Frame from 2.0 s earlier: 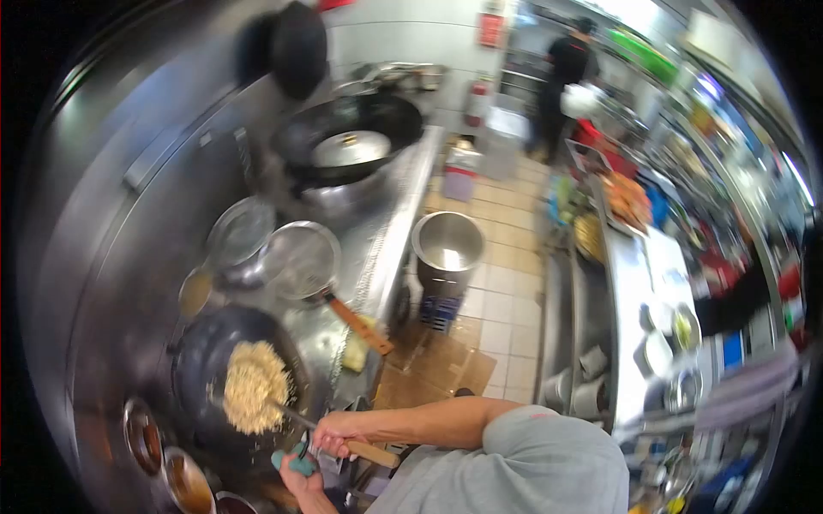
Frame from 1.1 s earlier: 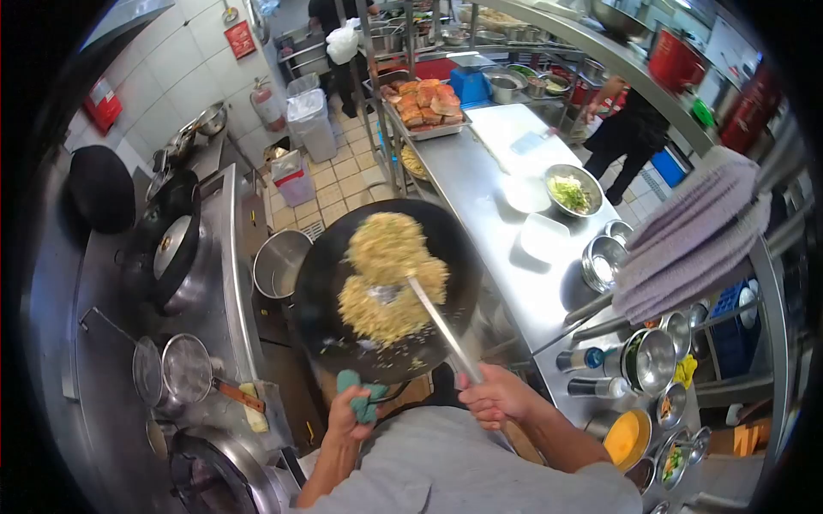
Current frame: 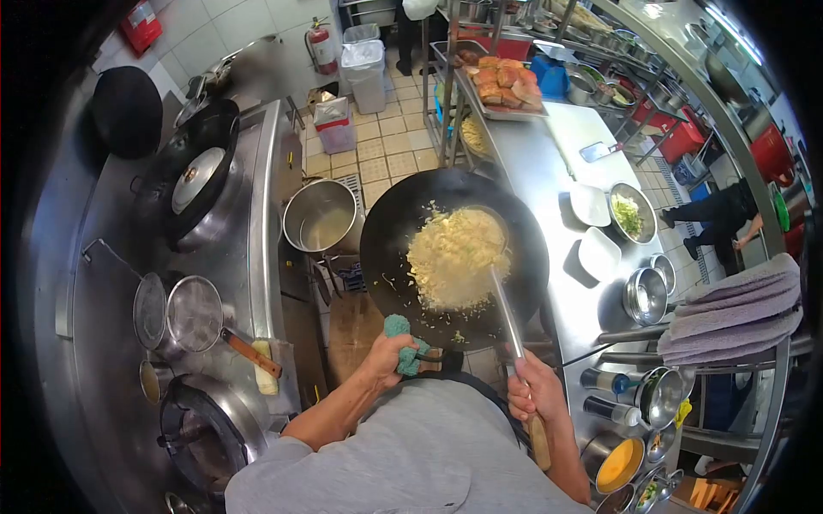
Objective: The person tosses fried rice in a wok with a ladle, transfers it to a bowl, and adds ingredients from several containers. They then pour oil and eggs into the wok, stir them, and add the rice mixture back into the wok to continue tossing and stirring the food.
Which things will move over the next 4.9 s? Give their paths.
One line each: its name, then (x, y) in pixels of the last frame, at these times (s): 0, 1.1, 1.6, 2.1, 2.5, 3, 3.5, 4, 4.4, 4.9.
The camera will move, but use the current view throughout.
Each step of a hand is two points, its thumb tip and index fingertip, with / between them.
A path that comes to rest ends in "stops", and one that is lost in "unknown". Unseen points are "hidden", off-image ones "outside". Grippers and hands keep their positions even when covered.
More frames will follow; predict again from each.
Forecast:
black wok: (453, 260) (501, 257) (495, 260) (475, 269) (460, 259) (410, 261) (394, 238) (412, 285) (440, 260) (513, 210)
steel ladle with wooden handle: (511, 329) (599, 333) (613, 314) (609, 310) (563, 300) (522, 285) (475, 295) (455, 339) (473, 341) (599, 274)
teal cloth: (405, 346) (437, 338) (434, 338) (416, 347) (411, 338) (385, 365) (382, 351) (386, 357) (393, 335) (459, 287)
left hand: (415, 342)/(413, 333) (446, 334)/(447, 326) (443, 334)/(444, 326) (424, 341)/(429, 337) (418, 330)/(422, 330) (391, 352)/(392, 345) (392, 344)/(383, 333) (394, 351)/(392, 348) (403, 331)/(403, 325) (470, 283)/(469, 277)
right hand: (524, 361)/(509, 347) (607, 370)/(595, 346) (597, 340)/(607, 322) (588, 344)/(612, 324) (553, 367)/(561, 342) (518, 345)/(529, 318) (479, 331)/(480, 311) (466, 380)/(462, 360) (495, 368)/(485, 358) (612, 312)/(606, 295)

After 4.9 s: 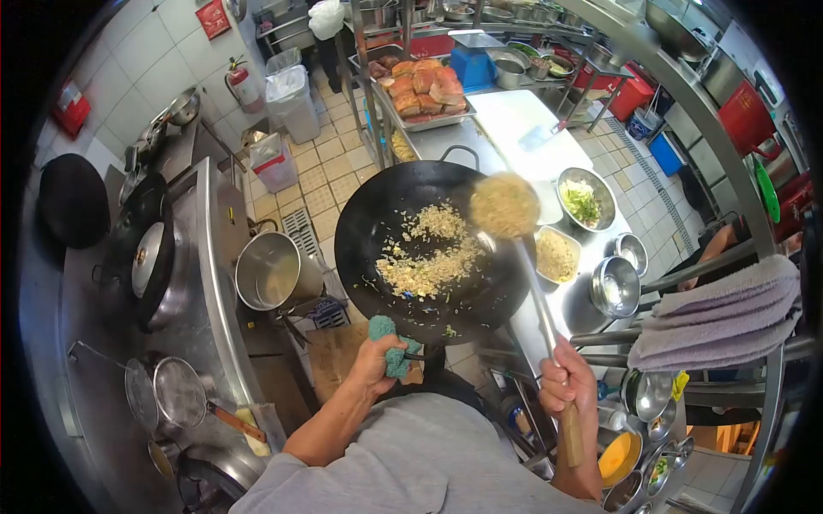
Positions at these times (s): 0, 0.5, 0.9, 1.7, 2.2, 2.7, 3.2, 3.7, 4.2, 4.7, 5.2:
black wok: (435, 252) (424, 241) (409, 253) (399, 275) (398, 280) (386, 276) (329, 303) (328, 284) (414, 268) (419, 274) (406, 281)
steel ladle with wooden handle: (541, 308) (564, 263) (551, 268) (534, 273) (540, 272) (495, 287) (429, 308) (371, 320) (509, 317) (574, 327) (567, 327)
teal cloth: (392, 348) (383, 335) (372, 347) (366, 363) (358, 366) (358, 363) (335, 390) (328, 375) (367, 366) (367, 363) (360, 371)
left hand: (401, 343)/(402, 335) (393, 329)/(392, 320) (379, 341)/(379, 332) (373, 357)/(373, 351) (366, 360)/(366, 355) (359, 350)/(364, 350) (340, 384)/(340, 378) (339, 372)/(333, 361) (373, 361)/(378, 352) (375, 358)/(380, 350) (368, 366)/(371, 357)
right hand: (561, 349)/(553, 330) (570, 276)/(569, 273) (558, 284)/(556, 281) (527, 309)/(546, 283) (528, 306)/(550, 281) (498, 360)/(507, 328) (446, 355)/(450, 324) (387, 344)/(384, 325) (525, 360)/(515, 342) (564, 357)/(574, 342) (553, 359)/(572, 340)

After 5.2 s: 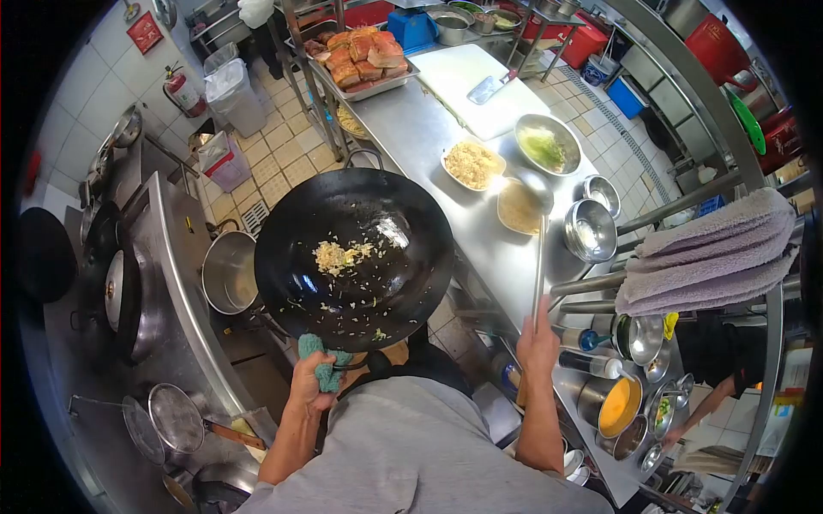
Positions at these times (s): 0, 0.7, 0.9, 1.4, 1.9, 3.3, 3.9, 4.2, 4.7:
black wok: (354, 260) (337, 240) (322, 203) (345, 160) (412, 93) (426, 62) (460, 74) (487, 90) (490, 96)
steel ladle with wooden handle: (539, 283) (457, 267) (424, 256) (429, 271) (470, 174) (484, 165) (529, 181) (516, 176) (541, 199)
teal cloth: (323, 364) (318, 353) (315, 339) (328, 288) (371, 204) (376, 138) (398, 161) (434, 188) (446, 204)
left hand: (330, 357)/(333, 347) (327, 349)/(327, 335) (328, 338)/(311, 308) (340, 286)/(325, 263) (386, 205)/(377, 185) (388, 139)/(385, 125) (412, 160)/(413, 146) (448, 189)/(443, 172) (463, 207)/(453, 185)
right hand: (529, 320)/(546, 297) (469, 336)/(477, 309) (443, 321)/(445, 295) (452, 326)/(456, 301) (485, 231)/(490, 206) (489, 224)/(497, 202) (529, 241)/(537, 218) (523, 240)/(532, 217) (534, 259)/(546, 237)

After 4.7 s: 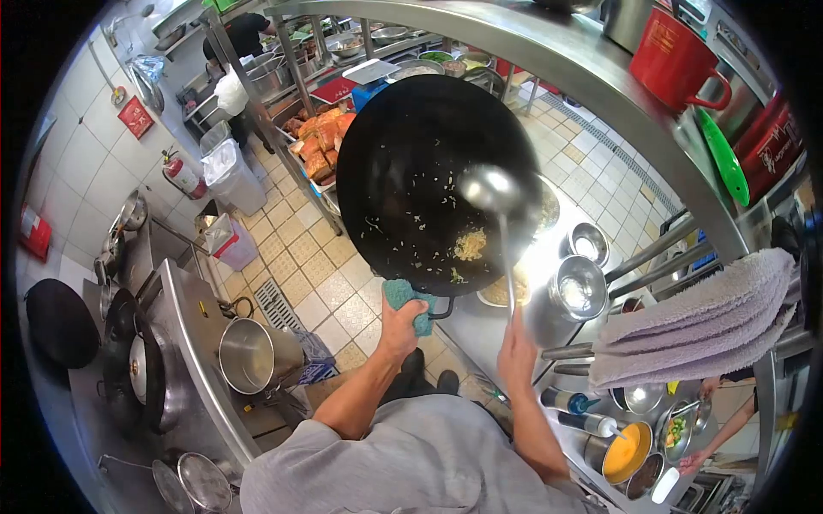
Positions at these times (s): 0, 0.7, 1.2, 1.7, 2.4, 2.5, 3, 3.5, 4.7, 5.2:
black wok: (438, 185) (437, 190) (452, 189) (453, 172) (253, 369) (234, 414) outside outside outside outside
steel ladle with wooden handle: (511, 276) (513, 304) (525, 347) (538, 360) (372, 340) (343, 344) (188, 445) (126, 463) outside outside
teal cloth: (409, 306) (401, 301) (425, 289) (427, 275) (285, 478) (282, 505) outside outside hidden hidden
left hand: (425, 306)/(414, 285) (415, 299)/(412, 280) (440, 289)/(427, 271) (441, 274)/(426, 257) (284, 470)/(283, 464) (276, 498)/(277, 495) outside outside outside outside
right hand: (509, 337)/(519, 314) (519, 367)/(527, 347) (529, 399)/(536, 378) (539, 408)/(549, 389) (415, 396)/(414, 369) (392, 401)/(387, 374) (220, 462)/(210, 453) (139, 469)/(136, 466) outside outside

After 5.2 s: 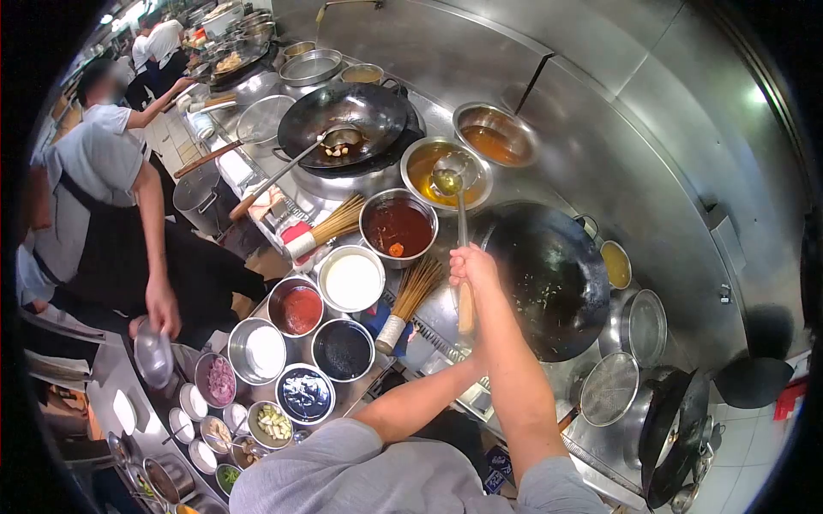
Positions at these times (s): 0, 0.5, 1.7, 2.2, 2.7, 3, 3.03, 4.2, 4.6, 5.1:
steel ladle with wooden handle: (462, 234) (519, 260) (573, 311) (495, 244) (567, 326) (583, 376) (585, 373) (554, 271) (582, 312) outside
teal cloth: hidden (493, 326) (432, 340) (435, 351) (429, 349) stops
left hand: (515, 339)/(514, 331) (510, 327)/(506, 324) (447, 350)/(431, 327) (444, 362)/(435, 337) (438, 362)/(427, 332) (441, 367)/(428, 333) (442, 369)/(429, 335) (388, 510)/(379, 511) outside outside
right hand: (453, 251)/(458, 246) (517, 276)/(516, 263) (569, 329)/(568, 315) (484, 265)/(489, 249) (562, 356)/(559, 337) (569, 400)/(575, 383) (570, 401)/(576, 385) (549, 286)/(550, 283) (576, 327)/(563, 317) outside

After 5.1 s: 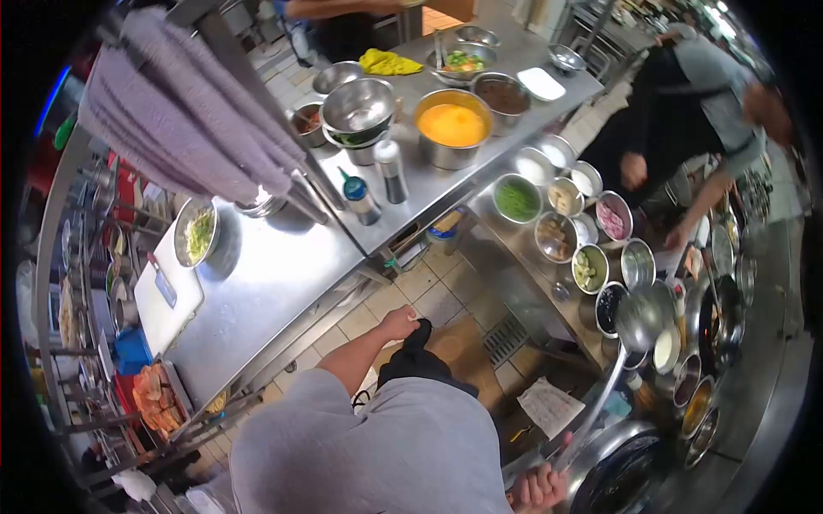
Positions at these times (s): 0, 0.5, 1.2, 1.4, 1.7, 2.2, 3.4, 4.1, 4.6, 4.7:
steel ladle with wooden handle: (597, 405) (490, 175) (467, 172) (472, 168) (483, 168) (486, 161) outside outside outside outside
steel colander bowl of chopped vegetables: (195, 233) (195, 233) (203, 252) (235, 286) (309, 301) (420, 258) (624, 407) (639, 471) (645, 462) (643, 457)
left hand: (418, 325)/(411, 320) (299, 304)/(304, 299) (207, 281)/(209, 280) (239, 326)/(237, 322) (289, 340)/(290, 327) (381, 287)/(386, 278) (591, 400)/(598, 395) (621, 459)/(623, 457) (627, 451)/(632, 447) (625, 447)/(631, 443)
right hand: (557, 472)/(564, 438) (499, 233)/(500, 208) (468, 195)/(468, 183) (475, 182)/(484, 181) (486, 181)/(495, 183) (495, 172)/(497, 177) outside outside outside outside

